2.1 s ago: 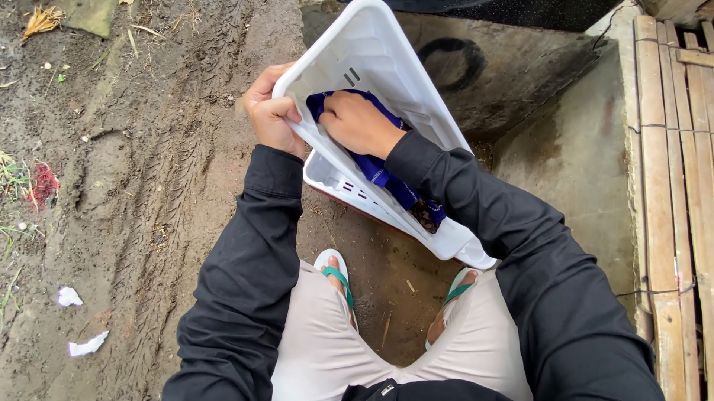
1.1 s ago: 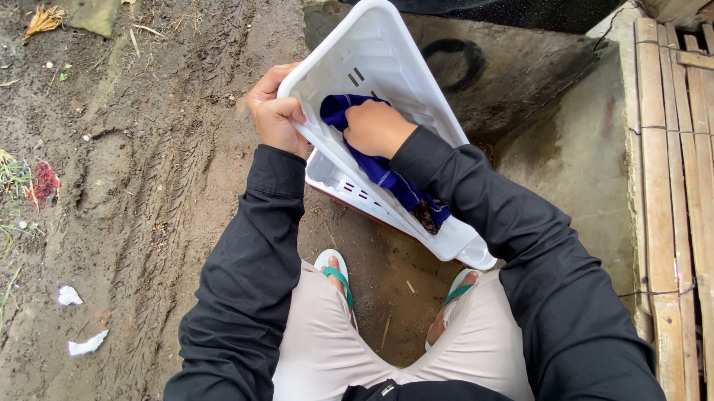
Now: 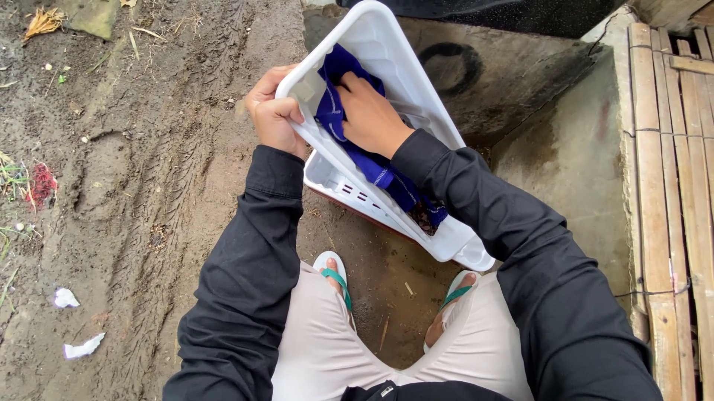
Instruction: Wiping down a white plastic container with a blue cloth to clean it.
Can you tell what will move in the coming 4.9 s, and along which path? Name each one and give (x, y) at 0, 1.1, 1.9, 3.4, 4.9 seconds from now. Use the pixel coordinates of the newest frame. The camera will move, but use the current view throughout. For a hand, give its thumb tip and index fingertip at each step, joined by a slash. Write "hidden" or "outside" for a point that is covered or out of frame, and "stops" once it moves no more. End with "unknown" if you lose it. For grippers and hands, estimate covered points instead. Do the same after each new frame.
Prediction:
right hand: (341, 116)/(335, 101) (344, 132)/(328, 101) (355, 99)/(351, 53) (331, 125)/(310, 102) (334, 116)/(327, 81)

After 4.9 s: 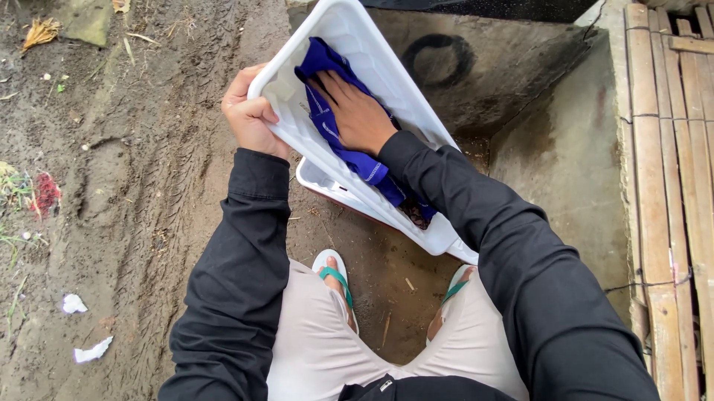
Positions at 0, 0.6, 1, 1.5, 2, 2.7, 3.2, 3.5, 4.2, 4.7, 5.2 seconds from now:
white slotted plastic container: (359, 120) (362, 123) (363, 124) (365, 124) (372, 128) (351, 122) (329, 125) (345, 123) (339, 119) (347, 112) (346, 118)
blue cloth: (348, 139) (342, 137) (345, 139) (326, 120) (333, 128) (342, 145) (363, 168) (338, 133) (346, 143) (368, 142) (385, 161)
left hand: (270, 122)/(271, 69) (279, 122)/(279, 73) (277, 121)/(276, 76) (277, 123)/(273, 84) (287, 103)/(291, 64) (275, 118)/(278, 60) (233, 122)/(225, 60) (258, 119)/(264, 45) (234, 84)/(238, 49) (318, 98)/(256, 65) (299, 94)/(289, 95)
right hand: (323, 114)/(314, 78) (313, 112)/(315, 77) (320, 126)/(310, 98) (308, 105)/(286, 90) (299, 77)/(283, 78) (311, 133)/(293, 85) (343, 166)/(326, 138) (302, 116)/(286, 74) (309, 151)/(296, 128) (325, 144)/(322, 119) (371, 71)/(360, 50)

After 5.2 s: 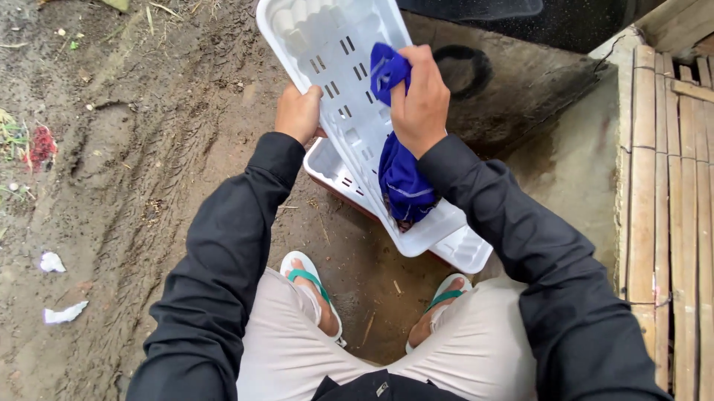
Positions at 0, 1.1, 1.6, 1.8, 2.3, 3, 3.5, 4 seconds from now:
white slotted plastic container: (363, 117) (377, 136) (380, 147) (380, 166) (389, 183) (394, 182) (394, 186) (389, 179)
blue cloth: (402, 156) (376, 179) (373, 182) (376, 199) (390, 217) (388, 212) (397, 226) (389, 216)
left hand: (323, 87)/(312, 88) (320, 93)/(324, 89) (332, 106)/(325, 80) (340, 140)/(325, 99) (352, 164)/(332, 128) (359, 180)/(341, 139) stops
right hand: (402, 71)/(395, 50) (351, 128)/(349, 96) (349, 122)/(350, 95) (355, 136)/(354, 113) (376, 155)/(375, 135) (363, 156)/(357, 135) (383, 184)/(387, 158) (390, 146)/(392, 140)

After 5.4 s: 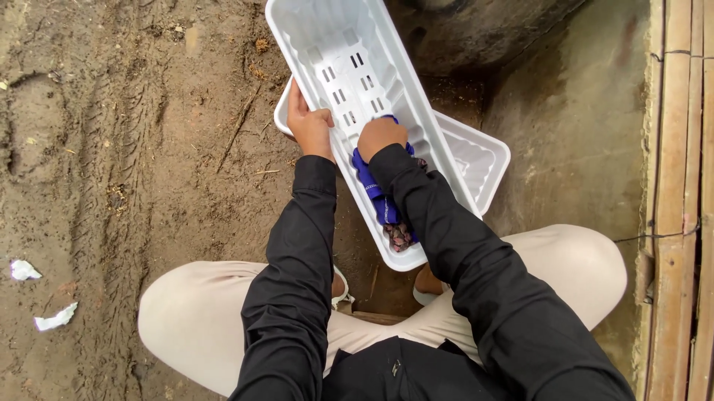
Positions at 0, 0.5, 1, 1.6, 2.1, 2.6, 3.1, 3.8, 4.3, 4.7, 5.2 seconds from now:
white slotted plastic container: (370, 117) (332, 109) (342, 116) (326, 102) (330, 105) (332, 110) (340, 111) stops
blue cloth: (382, 184) (350, 179) (356, 170) (348, 159) (353, 159) (353, 160) (356, 159) (359, 161) (356, 155) (358, 162) (356, 163)
left hand: (324, 121)/(295, 76) (281, 108)/(249, 63) (315, 143)/(287, 99) (286, 125)/(244, 76) (306, 132)/(264, 95) (307, 134)/(267, 97) (314, 140)/(275, 97) stops
right hand: (370, 135)/(376, 137) (341, 143)/(337, 123) (353, 127)/(351, 100) (344, 124)/(352, 112) (341, 114)/(349, 103) (345, 125)/(359, 101) (347, 119)/(365, 98) (354, 136)/(352, 109) (341, 136)/(339, 98) (344, 130)/(332, 118) (346, 137)/(335, 118)

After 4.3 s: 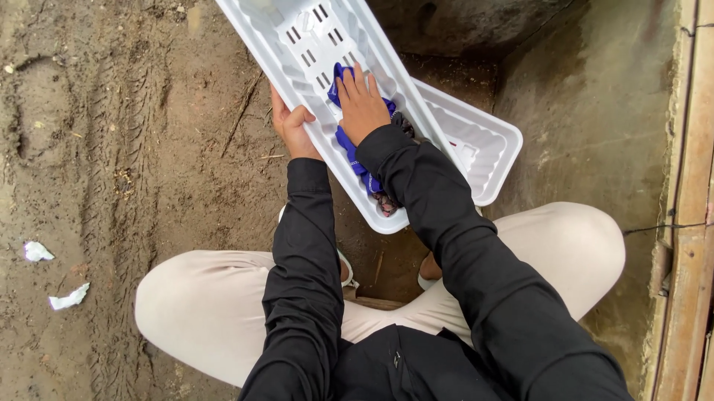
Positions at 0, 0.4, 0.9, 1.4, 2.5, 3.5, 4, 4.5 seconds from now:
white slotted plastic container: (340, 91) (340, 89) (342, 87) (342, 87) (346, 90) (292, 78) (306, 85) (315, 89)
blue cloth: (359, 139) (361, 147) (359, 148) (361, 146) (364, 141) (337, 146) hidden hidden
left hand: (311, 119)/(271, 78) (310, 119)/(271, 77) (313, 122)/(272, 78) (310, 118)/(275, 68) (317, 120)/(270, 78) (282, 116)/(260, 91) (293, 121)/(273, 92) (295, 120)/(276, 97)
right hand: (343, 119)/(340, 77) (347, 113)/(334, 99) (348, 120)/(336, 99) (350, 116)/(339, 102) (358, 116)/(371, 84) (325, 121)/(336, 118) unknown

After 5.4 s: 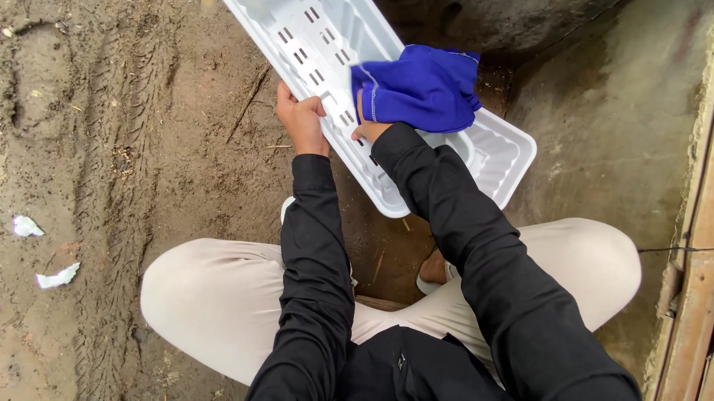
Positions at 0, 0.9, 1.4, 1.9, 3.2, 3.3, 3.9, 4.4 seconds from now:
blue cloth: (418, 89) (404, 86) (406, 83) (419, 90) (435, 93) (431, 91) (415, 89) (485, 48)
left hand: (322, 118)/(302, 94) (326, 121)/(306, 97) (327, 121)/(307, 93) (330, 125)/(311, 95) (330, 120)/(313, 94) (331, 121)/(313, 95) (329, 118)/(312, 90) (322, 115)/(313, 83)
right hand: (333, 132)/(362, 110) (352, 122)/(352, 122) (387, 147)/(385, 143) (358, 151)/(356, 145) (363, 143)/(365, 136) (359, 119)/(358, 110) (375, 84)/(379, 66) (441, 62)/(440, 49)

